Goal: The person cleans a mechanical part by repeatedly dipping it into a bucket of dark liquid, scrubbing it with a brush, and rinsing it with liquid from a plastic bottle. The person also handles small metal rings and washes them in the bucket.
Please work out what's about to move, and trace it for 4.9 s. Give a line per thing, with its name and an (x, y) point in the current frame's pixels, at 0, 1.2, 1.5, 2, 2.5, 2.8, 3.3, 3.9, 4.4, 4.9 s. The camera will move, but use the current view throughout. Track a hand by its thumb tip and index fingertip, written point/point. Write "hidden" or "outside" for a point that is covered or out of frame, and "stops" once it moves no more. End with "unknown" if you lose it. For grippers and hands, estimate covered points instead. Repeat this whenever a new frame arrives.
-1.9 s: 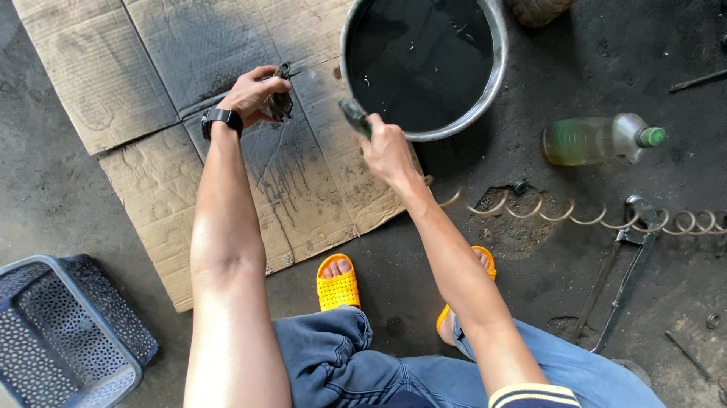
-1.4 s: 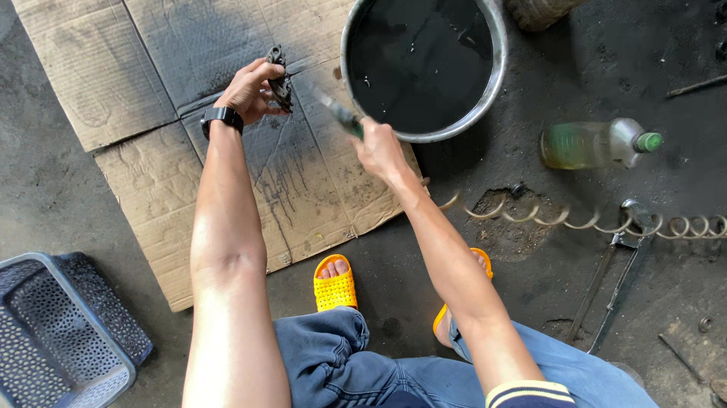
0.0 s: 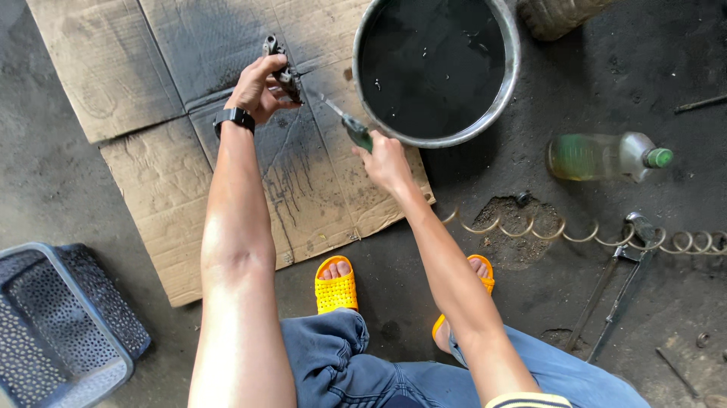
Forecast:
green air blow gun: (358, 131) (365, 100) (368, 134) (356, 173) (340, 182) (359, 180) (367, 180) stops
stack of dark metal engine parts: (283, 71) (314, 73) (299, 71) outside hidden hidden hidden hidden hidden hidden
left hand: (285, 61)/(282, 65) (326, 106)/(298, 29) (315, 102)/(279, 29) (66, 252)/(1, 238) unknown
right hand: (360, 151)/(361, 143) (352, 124)/(361, 127) (362, 154)/(364, 147) (353, 182)/(359, 164) (360, 194)/(350, 167) (384, 191)/(372, 175) (495, 94)/(491, 95) (480, 40)/(474, 38) (456, 38)/(454, 23) (477, 60)/(472, 49)

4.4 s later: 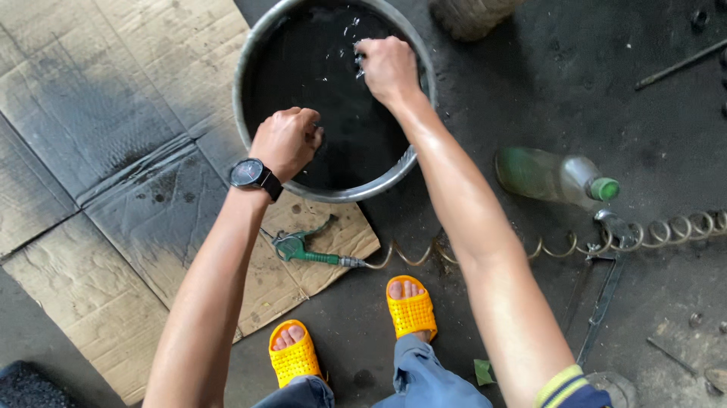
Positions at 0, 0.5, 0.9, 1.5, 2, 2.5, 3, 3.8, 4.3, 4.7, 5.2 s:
stack of dark metal engine parts: hidden (361, 106) (325, 104) (288, 97) (277, 92) (280, 91) (285, 90) (278, 108) (326, 131) (319, 137) (342, 144)
left hand: (315, 132)/(310, 134) (331, 116)/(331, 97) (329, 116)/(328, 98) (300, 103)/(291, 94) (292, 98)/(284, 87) (296, 99)/(286, 88) (300, 96)/(294, 82) (296, 111)/(285, 104) (330, 131)/(320, 131) (329, 137)/(326, 129) (350, 145)/(356, 144)
right hand: (364, 63)/(358, 45) (382, 99)/(372, 90) (359, 109)/(362, 87) (372, 137)/(376, 128) (340, 98)/(334, 94) (383, 86)/(377, 73) (362, 115)/(349, 111) (328, 122)/(339, 118) (341, 80)/(342, 78) (382, 67)/(395, 54) (329, 71)/(366, 83)

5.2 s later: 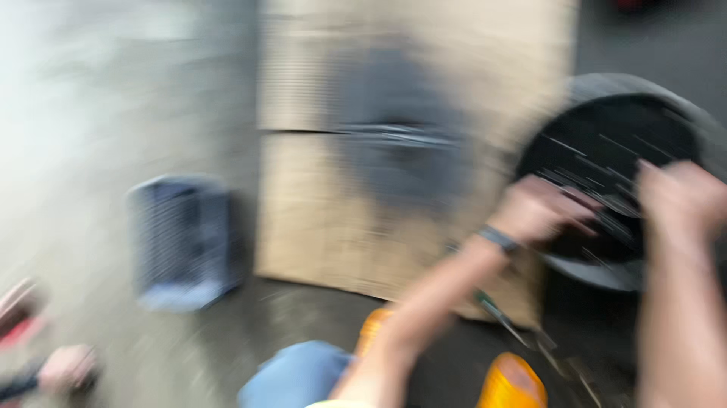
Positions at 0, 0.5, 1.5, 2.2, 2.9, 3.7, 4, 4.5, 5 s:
stack of dark metal engine parts: (579, 206) (587, 193) (577, 176) (579, 184) (568, 182) (561, 183) (564, 188) (567, 177) (580, 181)
left hand: (587, 212)/(595, 215) (598, 196)/(594, 183) (591, 178)/(588, 171) (589, 181)/(584, 172) (581, 172)/(586, 170) (576, 181)/(578, 173) (579, 187)/(584, 177) (587, 185)/(576, 172) (589, 180)/(600, 167)

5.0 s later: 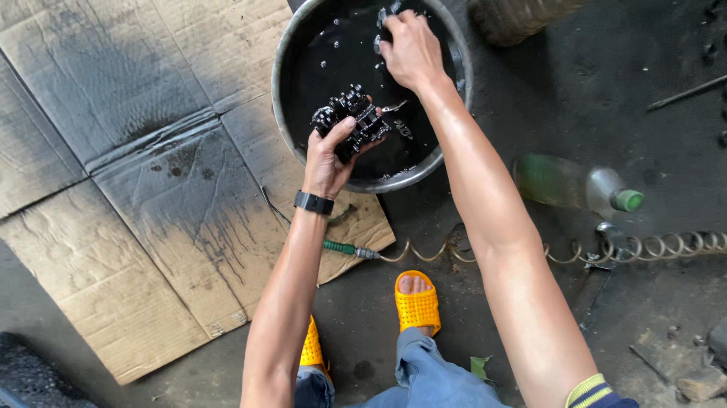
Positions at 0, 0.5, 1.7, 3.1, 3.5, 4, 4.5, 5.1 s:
stack of dark metal engine parts: (350, 122) (347, 126) (360, 126) (349, 127) (347, 133) (358, 140) (364, 132) (355, 143)
left hand: (354, 120)/(360, 100) (348, 122)/(354, 105) (290, 124)/(357, 108) (295, 105)/(346, 84) (290, 112)/(343, 90) (296, 125)/(354, 103) (309, 117)/(358, 100) (295, 126)/(351, 105)
right hand: (382, 41)/(386, 23) (375, 41)/(384, 27) (346, 155)/(385, 89) (414, 65)/(416, 55) (409, 94)/(406, 89) (346, 44)/(332, 30) (335, 51)/(328, 39) (376, 57)/(367, 46)

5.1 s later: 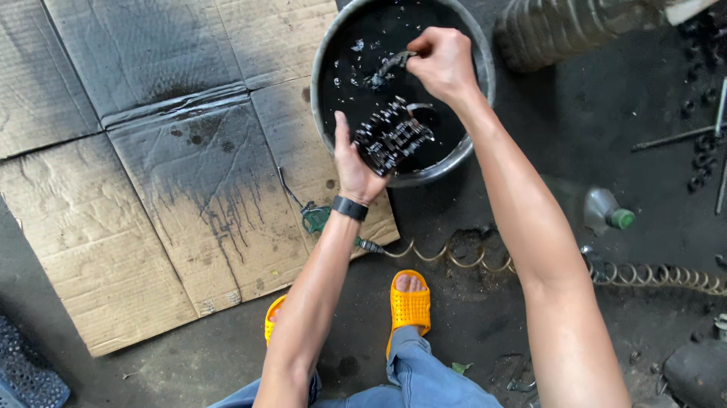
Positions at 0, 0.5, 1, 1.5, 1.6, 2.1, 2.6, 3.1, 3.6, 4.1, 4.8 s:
stack of dark metal engine parts: (391, 137) (397, 134) (401, 133) (400, 132) (400, 131) (398, 123) (407, 121) (401, 120) (407, 123) (430, 67) (435, 90)
left hand: (338, 112)/(393, 102) (339, 108)/(397, 92) (344, 107)/(398, 101) (343, 108)/(400, 100) (338, 107)/(398, 99) (345, 101)/(405, 98) (422, 117)/(407, 96) (408, 111)/(385, 88) (409, 109)/(393, 91) (439, 109)/(426, 19) (439, 123)/(423, 52)
right hand: (416, 62)/(408, 52) (456, 100)/(442, 83) (433, 104)/(435, 117) (396, 133)/(421, 97) (390, 141)/(430, 90) (378, 153)/(416, 91) (411, 132)/(409, 95) (396, 152)/(420, 105) (405, 150)/(412, 126) (445, 155)/(445, 143) (402, 163)/(408, 150)

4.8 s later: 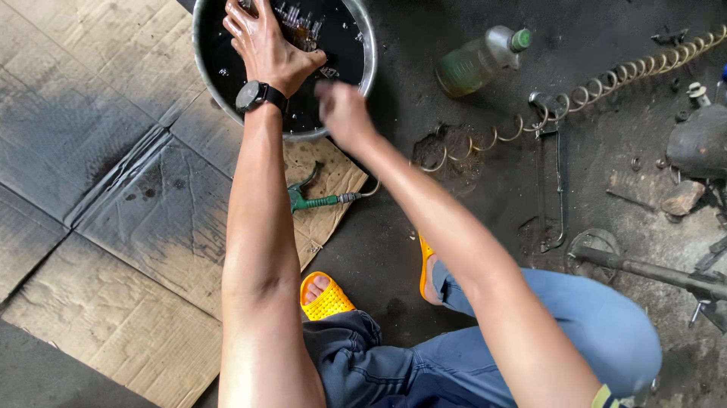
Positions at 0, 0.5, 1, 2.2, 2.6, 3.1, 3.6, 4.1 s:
green air blow gun: (298, 199) (292, 197) (298, 207) (251, 180) (244, 171) (232, 164) (217, 158) (206, 150)
stack of dark metal engine parts: (293, 25) (292, 36) (271, 25) (139, 145) (140, 141) (149, 139) (153, 137) (156, 132)
left hand: (317, 52)/outside (320, 71)/outside (308, 54)/(244, 1) (181, 161)/(95, 130) (188, 157)/(100, 123) (196, 155)/(110, 123) (199, 155)/(114, 121) (196, 146)/(103, 104)
right hand: (317, 109)/(315, 95) (303, 198)/(299, 190) (283, 214)/(290, 201) (252, 196)/(271, 195) (245, 186)/(269, 188) (228, 177)/(258, 193) (216, 176)/(247, 195) (208, 170)/(225, 178)

